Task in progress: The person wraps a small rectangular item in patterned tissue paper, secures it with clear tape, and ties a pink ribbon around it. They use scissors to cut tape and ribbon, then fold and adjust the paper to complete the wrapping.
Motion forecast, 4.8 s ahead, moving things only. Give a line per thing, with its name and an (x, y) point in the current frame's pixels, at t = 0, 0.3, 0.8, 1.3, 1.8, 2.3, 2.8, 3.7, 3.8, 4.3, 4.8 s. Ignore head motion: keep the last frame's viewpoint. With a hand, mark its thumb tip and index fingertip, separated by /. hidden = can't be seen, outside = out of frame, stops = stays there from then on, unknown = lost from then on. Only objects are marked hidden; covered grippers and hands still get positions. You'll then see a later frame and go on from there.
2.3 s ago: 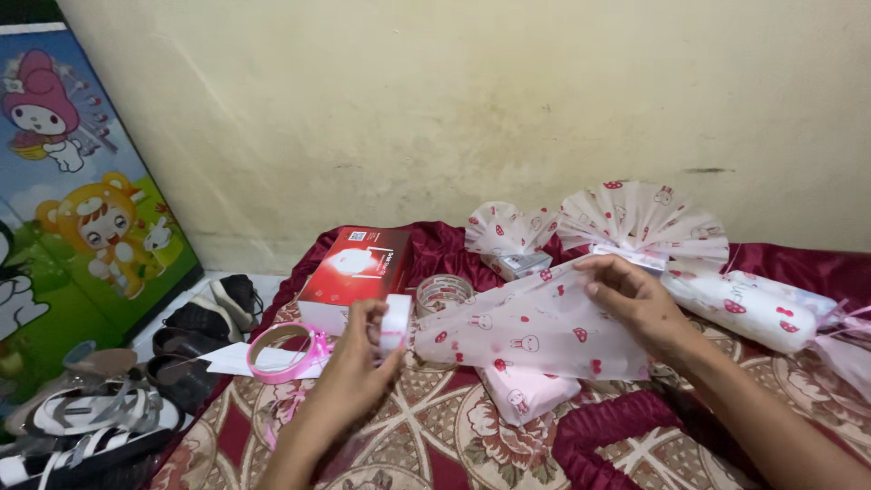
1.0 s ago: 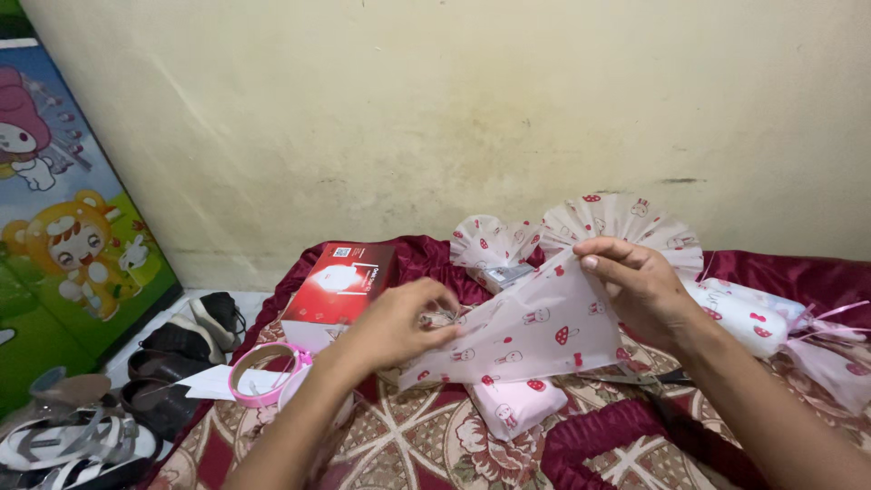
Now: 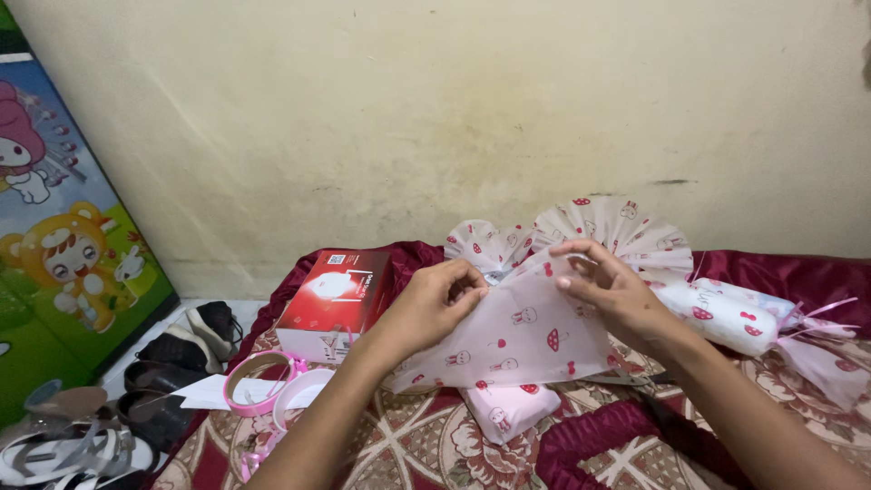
patterned tissue paper sheet: (517, 338) (518, 336) (499, 346) (499, 353) (511, 352) (514, 326) (506, 321) (493, 318) (494, 318) (504, 407) (514, 416)
left hand: (484, 295)/(479, 289) (482, 293)/(480, 285) (494, 307)/(490, 293) (487, 308)/(481, 301) (488, 295)/(485, 296) (467, 289)/(456, 298) (454, 297)/(443, 287) (451, 292)/(445, 268) (449, 293)/(439, 270) (447, 452)/(457, 437) (486, 472)/(480, 421)
right hand: (565, 279)/(558, 258) (552, 288)/(560, 255) (507, 347)/(522, 290) (532, 326)/(521, 326) (528, 309)/(525, 282) (530, 273)/(538, 275) (536, 260)/(528, 262) (523, 290)/(518, 269) (520, 288)/(515, 264) (597, 460)/(568, 431) (558, 473)/(539, 413)

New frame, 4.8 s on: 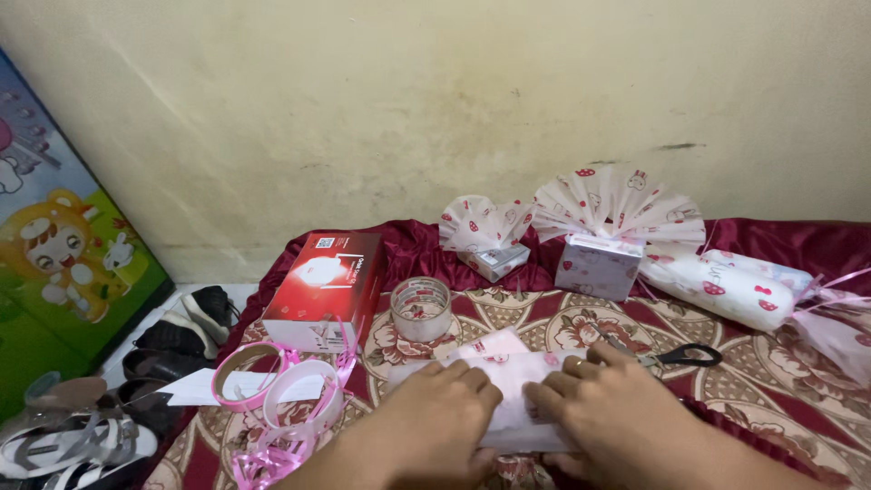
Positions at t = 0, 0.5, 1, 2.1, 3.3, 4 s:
patterned tissue paper sheet: (514, 402) (514, 378) (505, 364) (506, 380) (499, 371) (515, 382)
left hand: (486, 461)/(479, 408) (477, 392)/(482, 382) (486, 375)/(488, 350) (469, 395)/(471, 385) (389, 357)/(389, 356) (475, 379)/(484, 364)
right hand: (561, 456)/(540, 396) (549, 391)/(560, 390) (531, 370)/(526, 365) (555, 391)/(532, 368) (541, 369)/(541, 363) (546, 380)/(545, 367)

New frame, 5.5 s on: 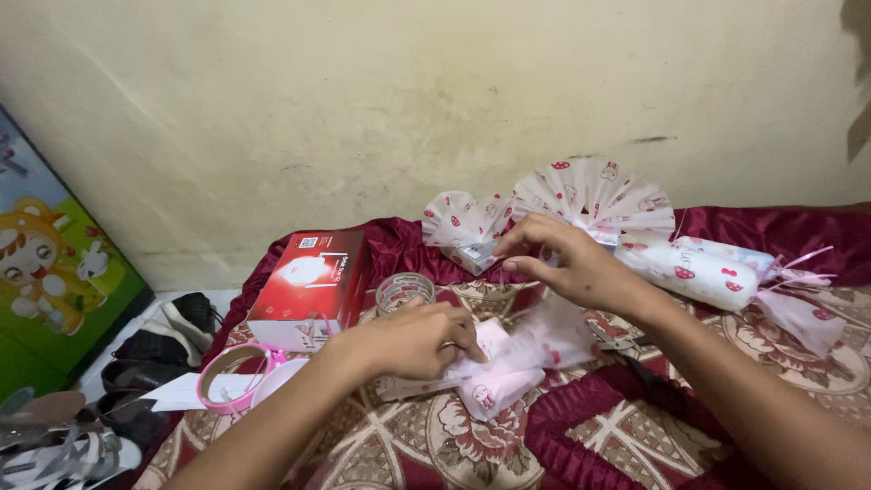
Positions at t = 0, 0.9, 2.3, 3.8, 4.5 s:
patterned tissue paper sheet: (504, 358) (466, 361) (457, 350) (485, 367) (481, 343)
left hand: (447, 358)/(478, 362) (464, 354)/(472, 341) (289, 333)/(304, 311) (465, 377)/(466, 354) (465, 335)/(466, 325)
right hand: (509, 270)/(501, 261) (532, 335)/(516, 324) (508, 371)/(491, 355) (510, 377)/(493, 359) (499, 343)/(498, 331)

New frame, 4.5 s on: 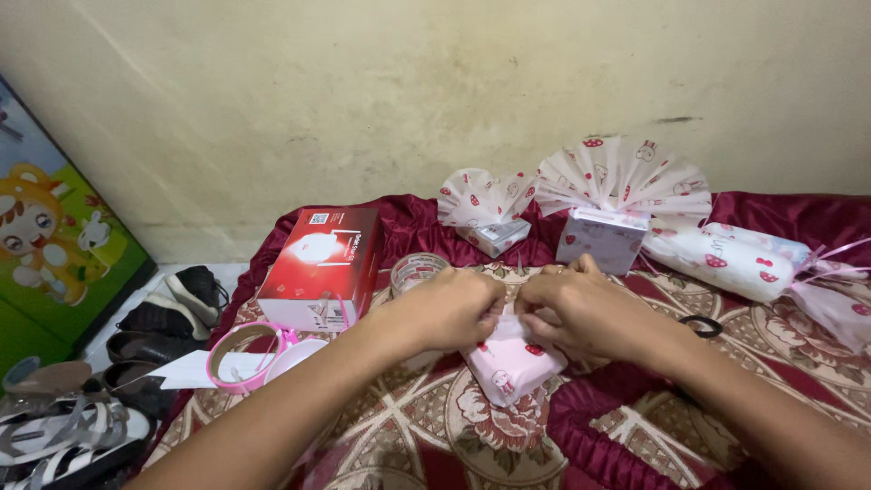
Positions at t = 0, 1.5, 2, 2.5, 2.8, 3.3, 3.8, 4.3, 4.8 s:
patterned tissue paper sheet: (506, 329) (469, 339) (466, 342) (474, 354) (477, 338) (477, 338) (473, 339) (470, 336) (473, 343)
left hand: (490, 321)/(491, 310) (478, 336)/(487, 335) (475, 337)/(489, 342) (485, 340)/(483, 332) (358, 237)/(366, 235) (323, 309)/(320, 291) (328, 240)/(327, 236) (495, 295)/(499, 284) (502, 319)/(503, 308)
right hand: (526, 330)/(524, 318) (518, 332)/(506, 317) (527, 344)/(511, 331) (515, 352)/(515, 337) (517, 352)/(513, 338) (519, 352)/(514, 339) (519, 353)/(510, 339) (524, 359)/(510, 341) (522, 362)/(513, 346)

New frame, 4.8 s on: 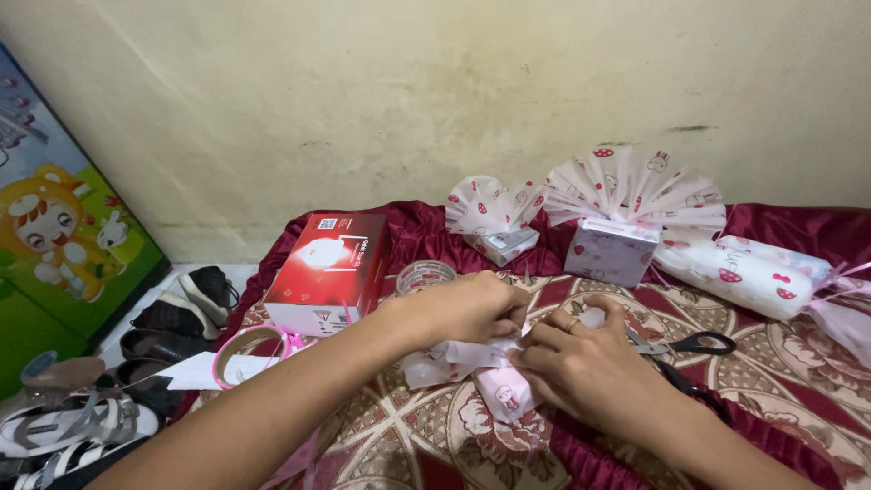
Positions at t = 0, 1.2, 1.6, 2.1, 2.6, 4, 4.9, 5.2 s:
patterned tissue paper sheet: (479, 357) (511, 366) (511, 364) (504, 357) (493, 375) (509, 366) (514, 363) (523, 360)
left hand: (510, 333)/(511, 321) (501, 379)/(504, 370) (493, 387)/(496, 378) (498, 378)/(510, 372) (493, 392)/(514, 381) (501, 360)/(506, 340) (399, 368)/(451, 347) (459, 351)/(468, 340)
right hand: (529, 378)/(520, 361) (546, 377)/(532, 365) (543, 360)/(523, 352) (545, 381)/(526, 365) (537, 375)/(523, 366) (527, 395)/(522, 375) (625, 330)/(605, 303) (598, 304)/(584, 303)

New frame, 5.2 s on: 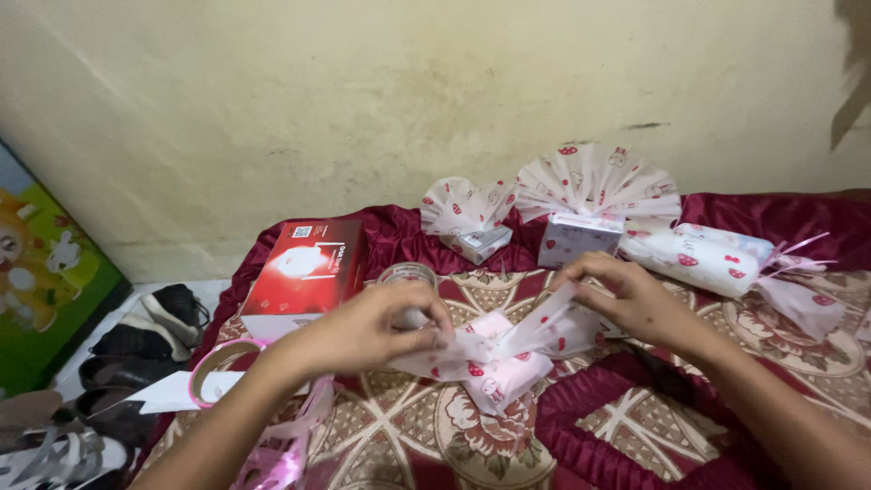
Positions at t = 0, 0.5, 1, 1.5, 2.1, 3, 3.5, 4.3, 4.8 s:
patterned tissue paper sheet: (501, 351) (491, 322) (491, 319) (492, 316) (473, 319) (483, 316) (487, 333) stops
left hand: (439, 347)/(448, 335) (485, 280)/(482, 276) (490, 282)/(504, 259) (488, 283)/(490, 276) (482, 280)/(490, 274) (478, 286)/(489, 274) (474, 293)/(480, 272) (466, 292)/(472, 280) (456, 295)/(464, 287)
right hand: (568, 293)/(555, 293) (511, 283)/(509, 277) (501, 276)/(508, 259) (507, 248)/(500, 241) (300, 275)/(301, 274) (331, 248)/(334, 247) (494, 257)/(486, 262) (491, 276)/(486, 288) (519, 254)/(504, 256)

